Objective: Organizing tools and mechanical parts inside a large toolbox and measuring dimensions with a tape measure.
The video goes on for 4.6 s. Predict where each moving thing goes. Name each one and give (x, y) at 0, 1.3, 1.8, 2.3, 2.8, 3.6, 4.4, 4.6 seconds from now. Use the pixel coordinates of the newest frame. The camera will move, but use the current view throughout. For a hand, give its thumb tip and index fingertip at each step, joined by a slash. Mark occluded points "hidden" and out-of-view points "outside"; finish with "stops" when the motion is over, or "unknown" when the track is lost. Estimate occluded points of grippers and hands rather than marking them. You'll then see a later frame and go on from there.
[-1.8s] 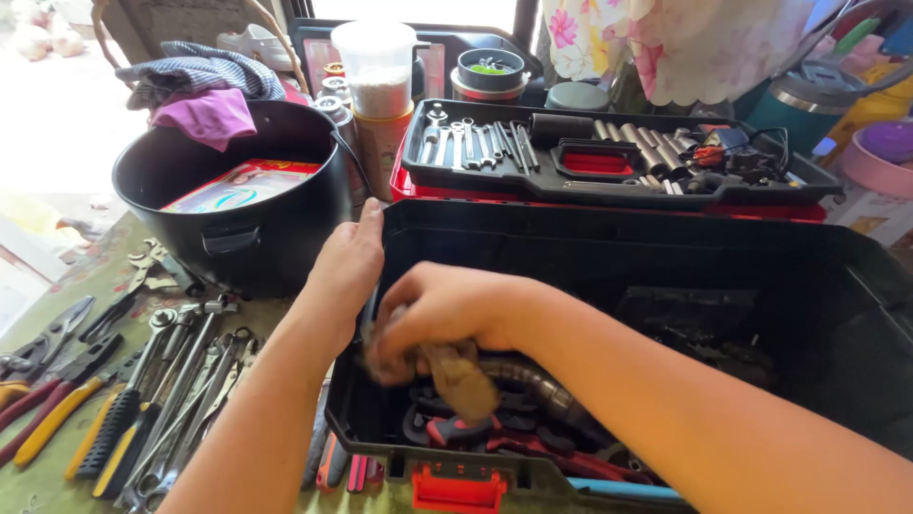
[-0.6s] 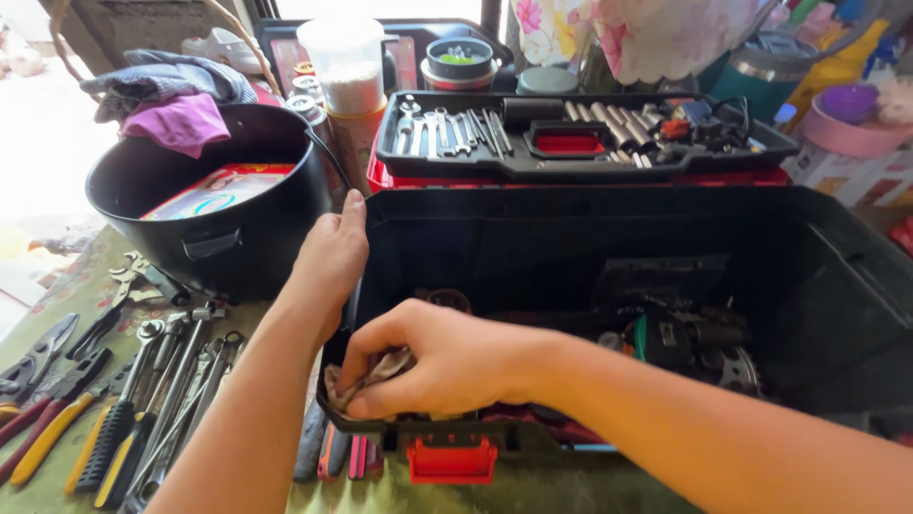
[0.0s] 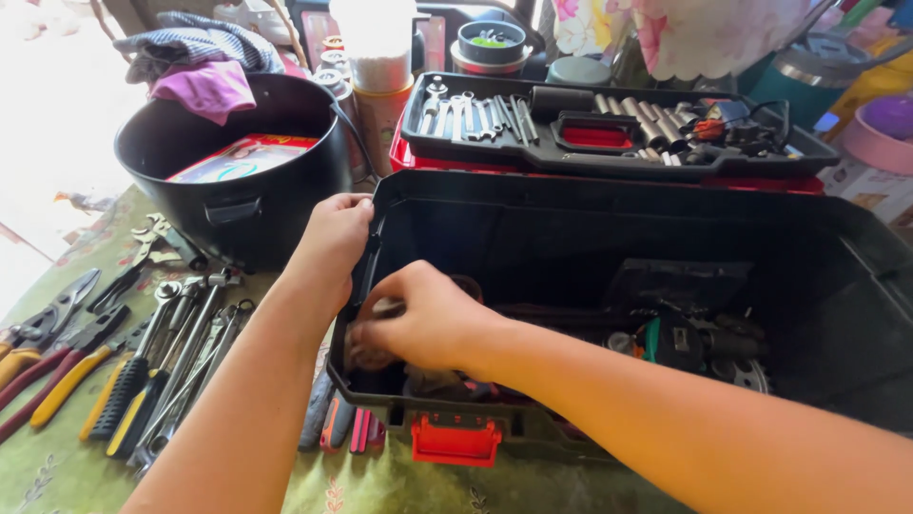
dirty brown rag: (382, 340) (389, 359) (573, 352) (543, 373) (667, 406) (650, 418) (863, 425) (858, 417)
left hand: (372, 201)/(384, 202) (375, 200)/(386, 199) (370, 207)/(382, 205) (373, 204)/(385, 203) (368, 203)/(370, 200) (640, 301)/(608, 285) (665, 369)/(626, 360) (669, 371)/(623, 360)
right hand: (355, 336)/(364, 335) (389, 383)/(371, 380) (526, 353)/(519, 353) (515, 410)/(508, 398) (627, 443)/(620, 435) (663, 463)/(638, 449) (864, 477)/(830, 454) (851, 458)/(828, 444)

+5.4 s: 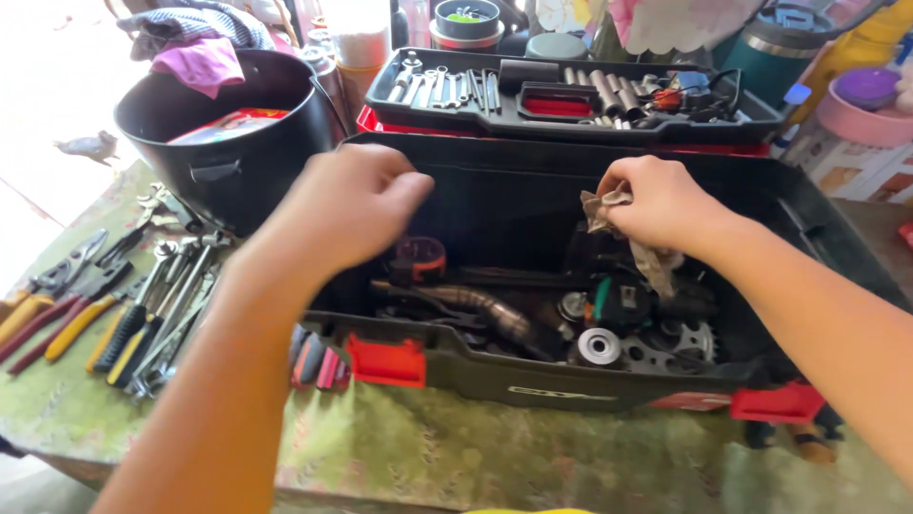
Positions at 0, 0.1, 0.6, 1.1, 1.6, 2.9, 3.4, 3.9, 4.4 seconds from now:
dirty brown rag: (628, 231) (598, 218) (463, 163) (474, 228) (487, 245) (534, 225) (549, 272) (505, 266) (486, 348)
left hand: (425, 180)/(411, 178) (359, 185)/(322, 144) (350, 203)/(298, 146) (346, 202)/(295, 145) (347, 203)/(300, 151) (345, 220)/(304, 186) (345, 221)/(304, 185) (329, 185)/(318, 192) (336, 190)/(316, 206)
right hand: (605, 217)/(606, 199) (592, 207)/(590, 192) (462, 186)/(456, 173) (502, 246)/(490, 244) (506, 265)/(493, 261) (532, 201)/(513, 191) (523, 260)/(522, 246) (480, 246)/(483, 222) (479, 358)/(481, 376)

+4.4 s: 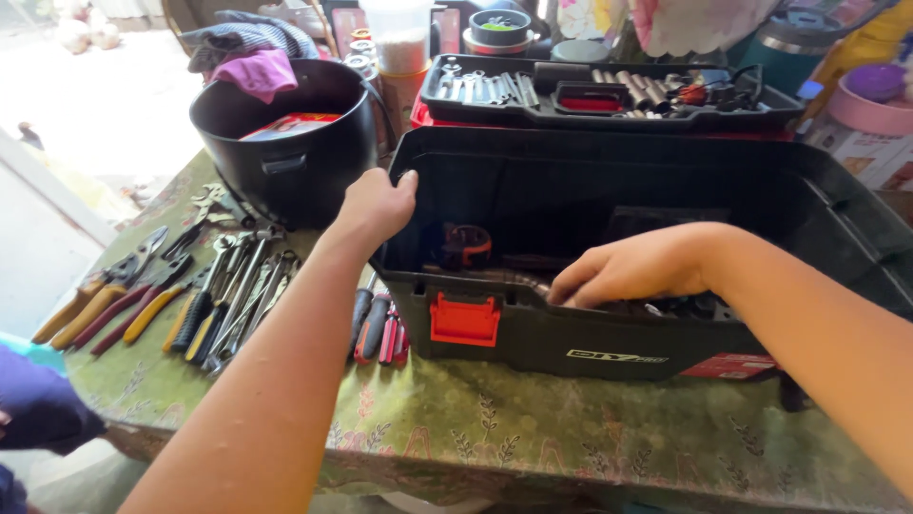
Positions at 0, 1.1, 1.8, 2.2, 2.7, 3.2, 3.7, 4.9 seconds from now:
dirty brown rag: (568, 301) (490, 309) hidden hidden hidden (570, 320) outside hidden
left hand: (414, 175)/(389, 192) (418, 325)/(462, 311) (448, 322)/(468, 323) (433, 338)/(474, 324) (429, 332)/(473, 320) (484, 383)/(523, 387) (773, 442)/(771, 447) (901, 345)/(899, 356)
right hand: (564, 308)/(561, 330) (498, 336)/(485, 315) (506, 408)/(488, 389) (521, 419)/(503, 385) (511, 410)/(497, 382) (582, 345)/(572, 325) (904, 415)/outside outside

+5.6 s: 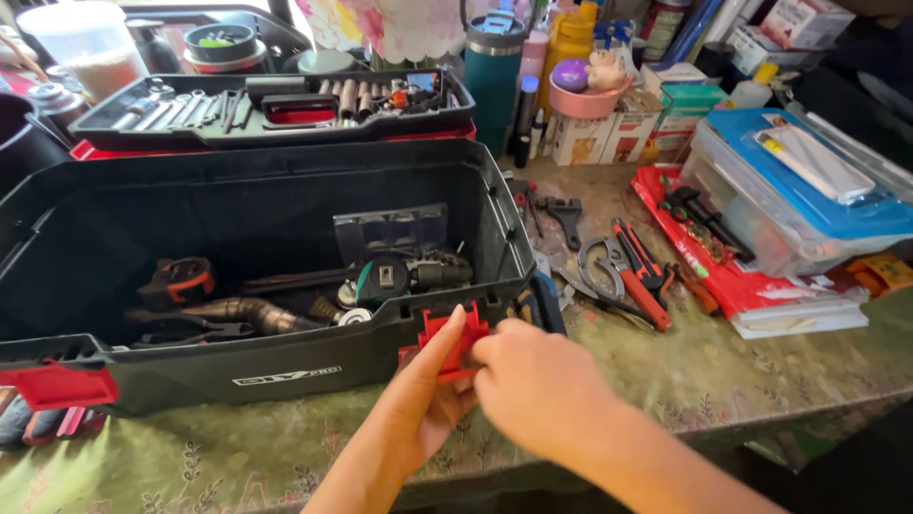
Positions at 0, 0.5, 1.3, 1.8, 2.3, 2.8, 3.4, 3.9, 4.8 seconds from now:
dirty brown rag: hidden hidden hidden hidden hidden hidden (490, 279) (363, 306) (292, 317)
left hand: (453, 313)/(476, 324) (444, 308)/(476, 336) (405, 293)/(471, 322) (406, 302)/(463, 328) (414, 314)/(482, 334) (411, 319)/(485, 335) (386, 383)/(404, 414) (23, 216)/(81, 252) (25, 244)/outside
right hand: (485, 371)/(483, 369) (436, 381)/(433, 379) (432, 382)/(432, 380) (459, 392)/(451, 385) (456, 382)/(451, 387) (463, 387)/(457, 385) (464, 277)/(460, 257) (361, 322)/(363, 311) (271, 336)/(295, 339)

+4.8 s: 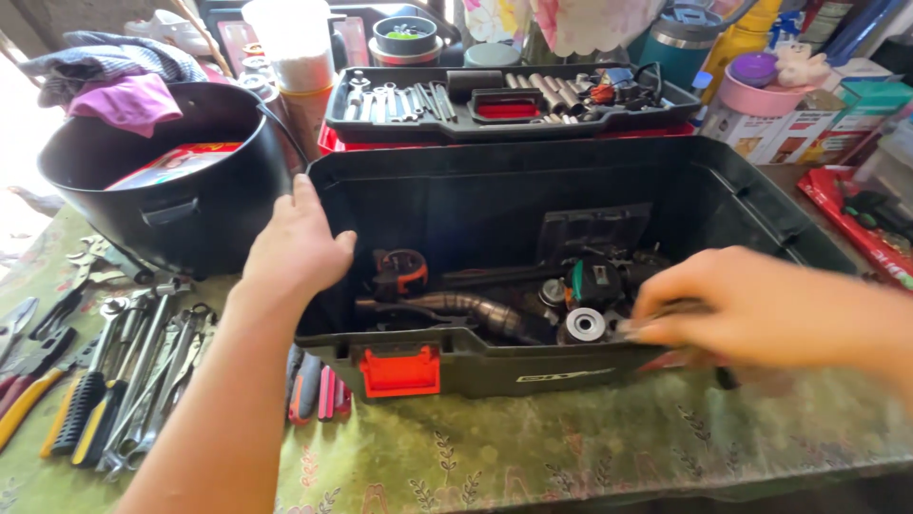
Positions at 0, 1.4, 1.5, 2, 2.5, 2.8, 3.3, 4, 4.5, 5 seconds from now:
dirty brown rag: (659, 323) (764, 179) (743, 163) (760, 182) (739, 163) (743, 161) (730, 172) (772, 189) outside outside
green and orange tape measure: (595, 280) (595, 280) (595, 280) (595, 280) (595, 280) (595, 280) (595, 280) (591, 207) (587, 137) (622, 191)
left hand: (351, 237)/(292, 175) (319, 244)/(296, 174) (319, 244)/(296, 176) (329, 244)/(293, 175) (351, 243)/(297, 176) (356, 245)/(298, 178) (546, 262)/(527, 222) (611, 307)/(619, 275) (581, 104)/(579, 130) (611, 126)/(633, 186)
right hand: (649, 341)/(649, 344) (744, 174)/(757, 161) (736, 167)/(746, 155) (736, 167)/(745, 155) (743, 163)/(749, 164) (745, 165)/(749, 161) (723, 148)/(734, 144) (751, 210)/(739, 191) (695, 83)/(659, 103) (656, 166)/(612, 170)

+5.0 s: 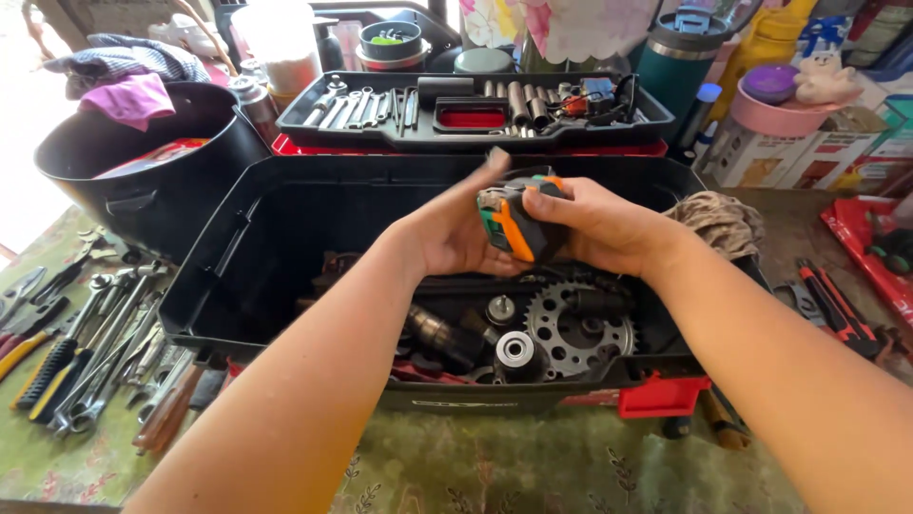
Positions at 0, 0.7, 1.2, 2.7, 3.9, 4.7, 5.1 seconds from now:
green and orange tape measure: (522, 217) (546, 180) (580, 158) (613, 143) (708, 132) (759, 148) (634, 164)
left hand: (503, 148)/(536, 213) (504, 180)/(506, 192) (450, 164)/(444, 175) (507, 128)/(484, 89) (353, 106)/(373, 115) (249, 113)/(317, 149) (383, 82)/(433, 132)
right hand: (534, 196)/(513, 194) (519, 193)/(547, 158) (560, 159)/(589, 128) (624, 114)/(616, 112) (758, 87)/(736, 109) (807, 102)/(780, 114) (663, 120)/(648, 133)

